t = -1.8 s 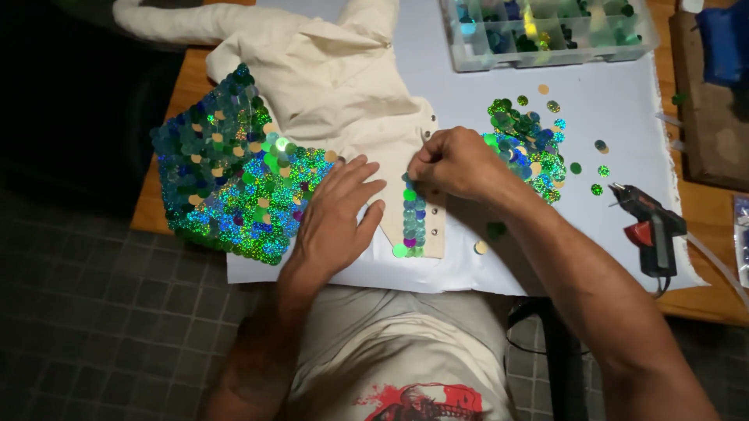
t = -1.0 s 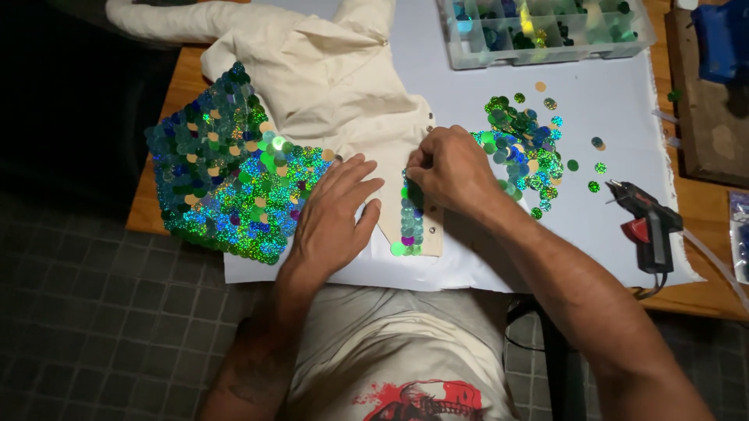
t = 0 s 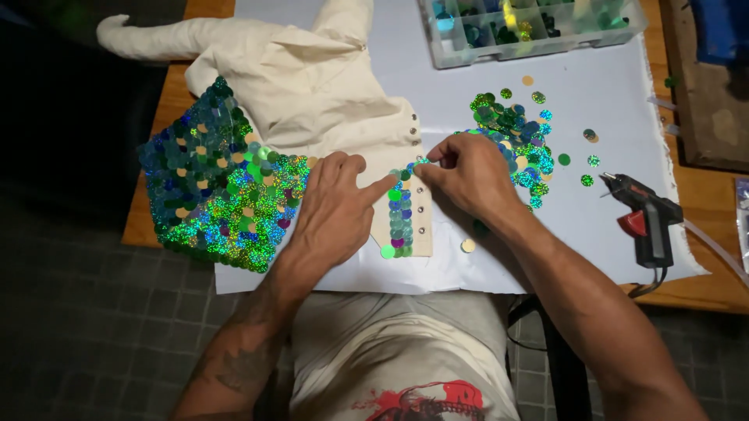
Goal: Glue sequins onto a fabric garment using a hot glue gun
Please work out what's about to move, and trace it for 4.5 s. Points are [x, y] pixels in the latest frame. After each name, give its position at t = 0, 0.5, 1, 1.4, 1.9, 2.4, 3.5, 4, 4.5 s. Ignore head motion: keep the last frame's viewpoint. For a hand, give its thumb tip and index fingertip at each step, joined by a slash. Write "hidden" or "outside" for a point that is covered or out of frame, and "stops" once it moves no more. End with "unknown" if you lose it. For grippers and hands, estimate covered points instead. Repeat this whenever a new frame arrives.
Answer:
left hand: [364, 195]/[394, 177] [352, 200]/[381, 170] [361, 192]/[382, 172] [385, 191]/[389, 173] [383, 185]/[383, 183] [383, 196]/[375, 195] [453, 393]/[438, 396] [259, 348]/[281, 340] [301, 227]/[300, 232]
right hand: [420, 171]/[432, 161] [473, 143]/[472, 135] [439, 184]/[431, 171] [402, 175]/[404, 166] [479, 143]/[474, 148] [531, 153]/[540, 149] [486, 267]/[464, 243] [545, 207]/[572, 221] [539, 152]/[527, 140]

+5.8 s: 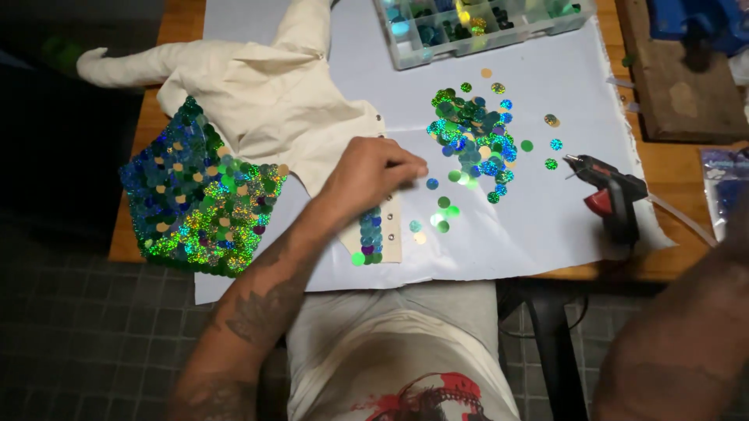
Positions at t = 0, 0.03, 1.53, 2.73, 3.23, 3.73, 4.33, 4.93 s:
left hand: [425, 169]/[426, 172] [424, 164]/[426, 169] [441, 193]/[422, 78] [400, 159]/[407, 140] [430, 224]/[431, 192] [430, 358]/[440, 340] [450, 372]/[467, 364] [412, 262]/[411, 233]
right hand: outside outside [430, 164]/[427, 167] [483, 186]/[477, 178] [460, 129]/[464, 127] [394, 199]/[392, 205] [402, 271]/[405, 260] [453, 278]/[455, 275]

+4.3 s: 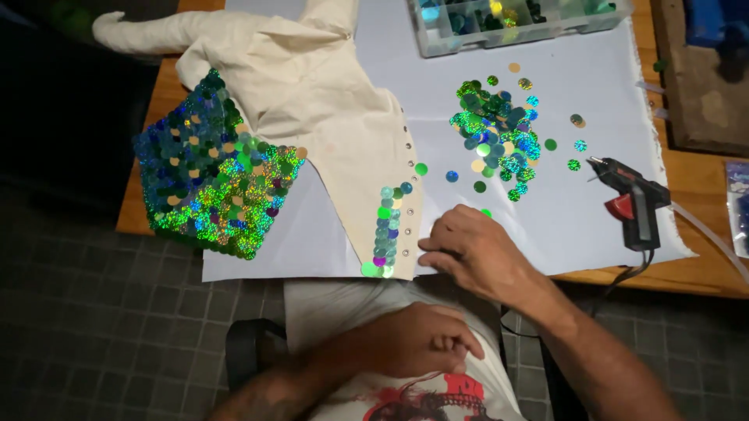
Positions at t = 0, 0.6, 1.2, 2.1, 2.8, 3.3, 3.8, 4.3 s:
left hand: [460, 364]/[479, 358] [429, 252]/[431, 223] [395, 271]/[401, 254] [481, 139]/[469, 167] [455, 122]/[473, 84] [445, 94]/[462, 70] [444, 90]/[461, 67] [315, 30]/outside
right hand: [419, 260]/[422, 249] [474, 270]/[476, 268] outside unknown

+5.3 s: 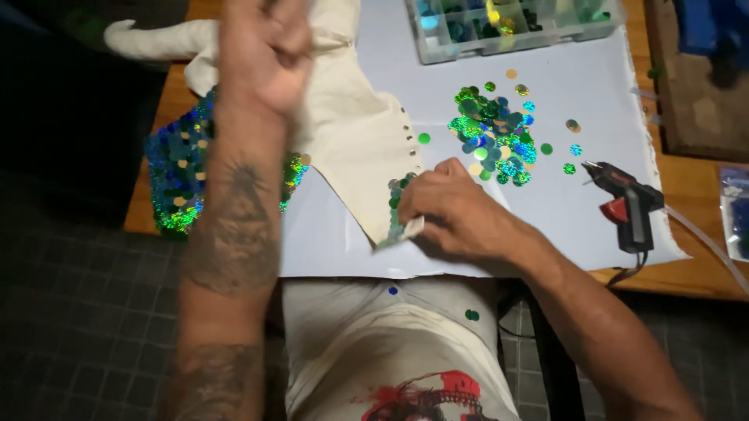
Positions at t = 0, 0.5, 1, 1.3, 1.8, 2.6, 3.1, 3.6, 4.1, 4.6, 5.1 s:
left hand: outside/[259, 11] [381, 16]/[395, 17] [378, 39]/[395, 38] [435, 138]/[433, 118] [398, 122]/[402, 126] [345, 129]/[366, 109] [260, 118]/[246, 79] unknown
right hand: [413, 223]/[402, 226] [390, 210]/[394, 183] [413, 145]/[408, 141] [442, 149]/[448, 115] [454, 174]/[465, 111] [436, 166]/[438, 124] [398, 177]/[392, 179] [494, 145]/[492, 133] [460, 169]/[475, 113] [374, 216]/[381, 148] [348, 277]/[347, 279]

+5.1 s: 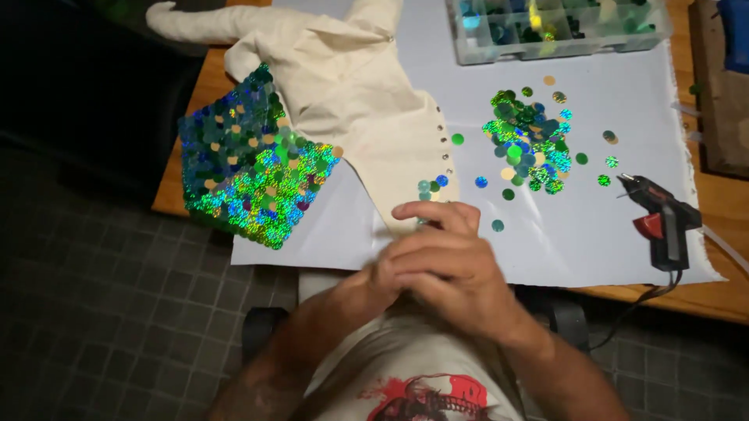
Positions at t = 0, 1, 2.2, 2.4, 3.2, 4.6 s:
left hand: [350, 259]/[425, 235] [390, 298]/[392, 308] [418, 325]/[416, 326] [439, 265]/[444, 266] [484, 149]/[492, 119] [477, 114]/[502, 134]
right hand: [391, 271]/[388, 273] [511, 343]/[504, 319] [494, 261]/[480, 237] [483, 291]/[471, 229] [491, 153]/[510, 106] [517, 123]/[522, 128]

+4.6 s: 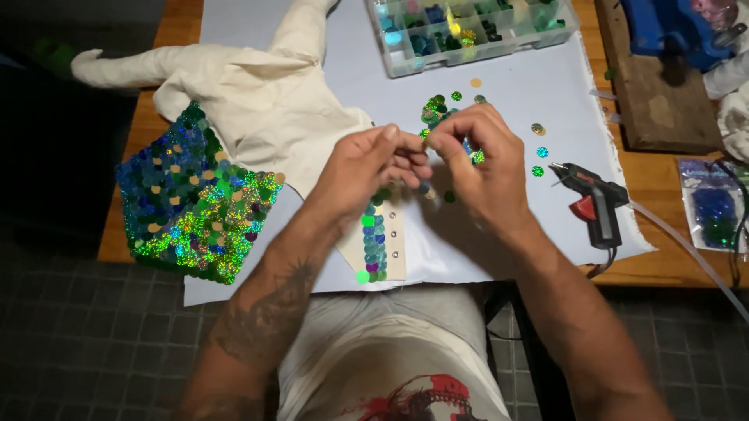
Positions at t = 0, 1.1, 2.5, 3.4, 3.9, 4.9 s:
black hot glue gun with red trigger: [598, 201] [598, 201] [598, 201] [598, 201] [596, 203] [459, 225]
teal round sequin: hidden hidden hidden hidden [417, 186] [357, 228]
left hand: [395, 130]/[424, 144] [361, 280]/[366, 302] [351, 213]/[347, 168] [357, 220]/[347, 151] [408, 185]/[399, 190] [353, 231]/[358, 229]
right hand: [429, 135]/[434, 139] [553, 264]/[536, 283] [390, 256]/[390, 240] [455, 148]/[457, 141] [572, 206]/[629, 234] [450, 248]/[464, 266]

